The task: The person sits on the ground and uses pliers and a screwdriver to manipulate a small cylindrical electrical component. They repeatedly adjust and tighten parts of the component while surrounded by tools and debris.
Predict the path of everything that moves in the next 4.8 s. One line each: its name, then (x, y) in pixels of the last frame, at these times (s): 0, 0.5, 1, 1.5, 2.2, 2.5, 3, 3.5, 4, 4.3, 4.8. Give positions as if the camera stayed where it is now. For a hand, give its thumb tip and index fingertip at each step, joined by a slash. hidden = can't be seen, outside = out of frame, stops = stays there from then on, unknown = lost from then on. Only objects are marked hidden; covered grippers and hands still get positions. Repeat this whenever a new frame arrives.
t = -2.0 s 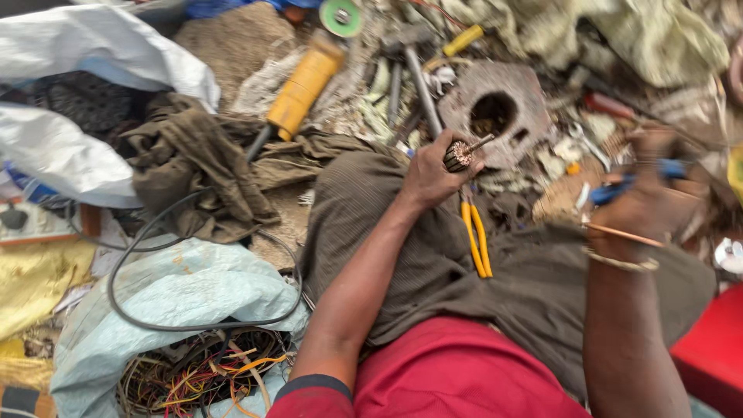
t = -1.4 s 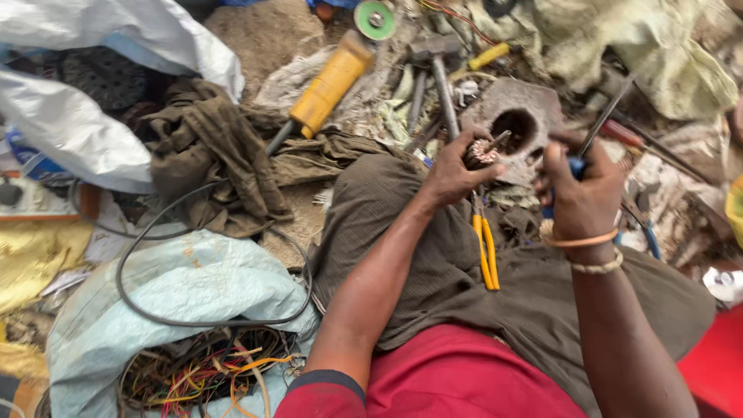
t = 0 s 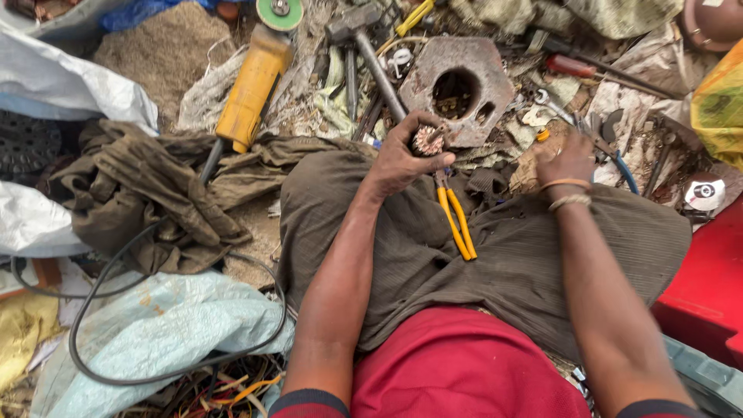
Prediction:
small cylindrical motor armature: (427, 140) (426, 137) (432, 135) (437, 136) (437, 141) (437, 145) (426, 139) (432, 145) (434, 154) stops
blue-handled screwdriver: hidden hidden (506, 194) (484, 169) (517, 173) (479, 166) (470, 162) (479, 166) (475, 169) (506, 178) (505, 175)
left hand: (453, 161)/(442, 129) (451, 155)/(439, 129) (462, 163)/(447, 129) (466, 163)/(452, 132) (470, 162)/(449, 135) (467, 167)/(450, 143) (464, 162)/(447, 135) (466, 175)/(450, 148) (467, 180)/(448, 157) (467, 176)/(444, 155) (466, 177)/(449, 143)
right hand: (535, 152)/(574, 128) (557, 160)/(567, 148) (499, 207)/(496, 178) (502, 199)/(489, 173) (516, 192)/(486, 167) (502, 195)/(481, 170) (491, 195)/(477, 166) (511, 195)/(487, 169) (513, 195)/(482, 170) (506, 200)/(476, 173) (504, 192)/(474, 172)

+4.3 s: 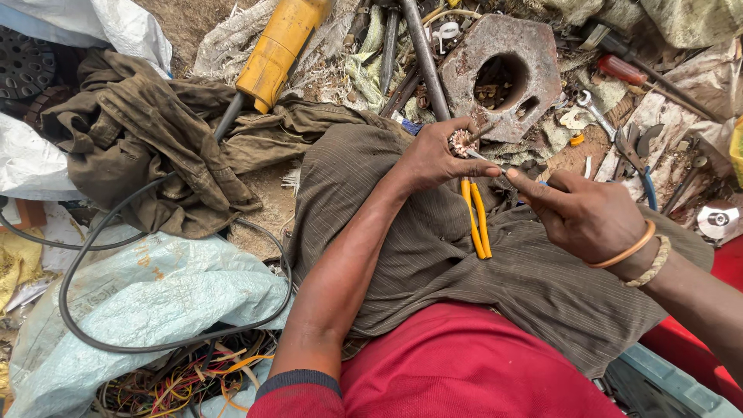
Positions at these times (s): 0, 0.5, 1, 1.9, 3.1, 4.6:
blue-handled screwdriver: (536, 183) (534, 180) (557, 193) (520, 177) (529, 189) (547, 175)
yellow-handled pliers: (474, 210) (474, 210) (474, 210) (474, 210) (474, 210) (511, 221)
left hand: (495, 175)/(472, 148) (494, 175)/(479, 136) (504, 178)/(481, 130) (502, 184)/(485, 136) (492, 171)/(471, 141) (490, 153)/(478, 119)
right hand: (531, 206)/(506, 174) (528, 197)/(503, 172) (553, 204)/(528, 175) (539, 206)/(527, 178) (507, 198)/(499, 170) (499, 222)/(489, 204)

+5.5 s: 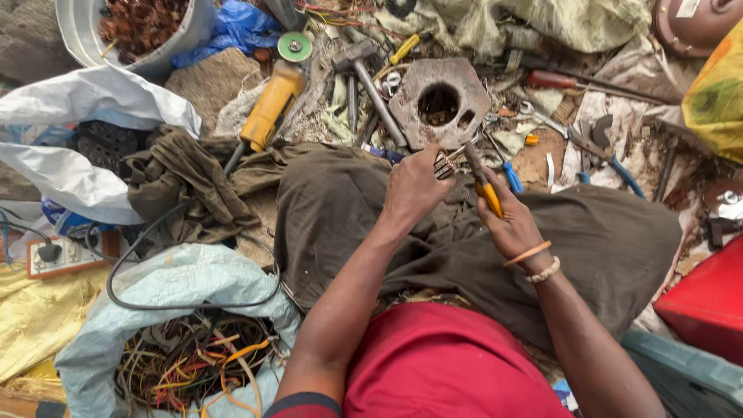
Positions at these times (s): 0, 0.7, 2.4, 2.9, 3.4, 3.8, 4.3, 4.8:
small cylindrical motor armature: (443, 166) (439, 170) hidden hidden hidden (498, 119) (477, 143) (480, 150)
yellow-handled pliers: (485, 188) (482, 195) (566, 114) (561, 124) (555, 133) (550, 141) (512, 151) (522, 159)
left hand: (455, 178)/(440, 150) (446, 180)/(434, 147) (355, 249)/(353, 277) (357, 252)/(356, 281) (355, 251)/(355, 279) (409, 185)/(401, 163) (489, 163)/(469, 129) (484, 170)/(475, 136)
right hand: (475, 200)/(483, 163) (474, 204)/(479, 171) (593, 113)/(587, 101) (675, 95)/(681, 82) outside (557, 165)/(573, 134) (517, 166)/(517, 123) (530, 174)/(523, 140)

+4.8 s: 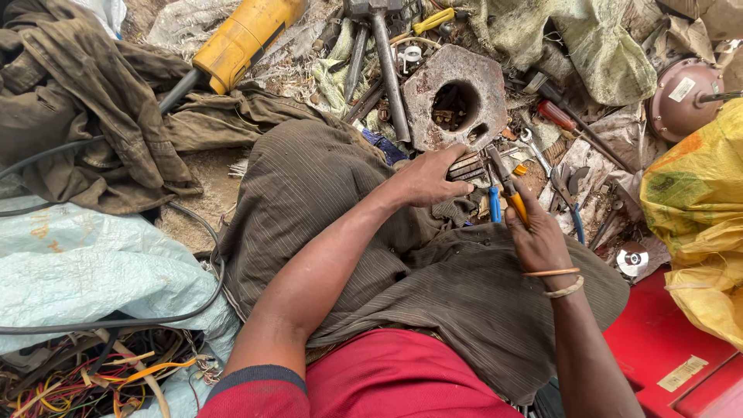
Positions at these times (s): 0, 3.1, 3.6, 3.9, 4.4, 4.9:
small cylindrical motor armature: (467, 167) (545, 85) (546, 89) (547, 93) (548, 97) hidden
yellow-handled pliers: (511, 195) (599, 132) (577, 150) (577, 146) (576, 140) hidden
left hand: (467, 192)/(463, 149) (266, 20)/(266, 16) (278, 22)/(279, 12) (273, 24)/(277, 18) (272, 11)/(277, 7) (270, 22)/(273, 13)
right hand: (508, 209)/(514, 173) (605, 152)/(612, 126) (581, 156)/(588, 128) unknown

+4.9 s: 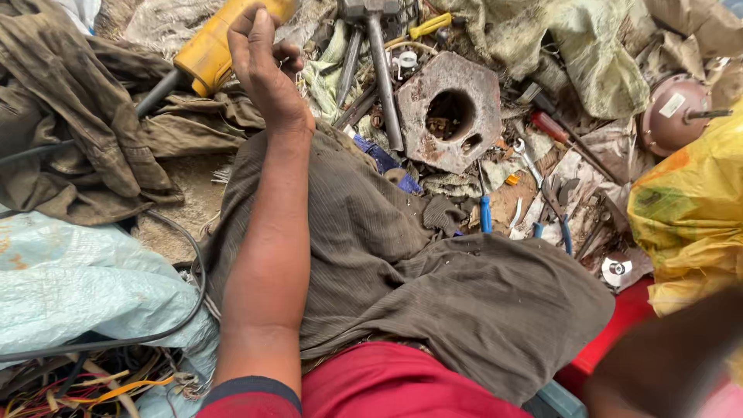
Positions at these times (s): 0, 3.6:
left hand: (258, 22)/(262, 12) (275, 17)/(282, 5)

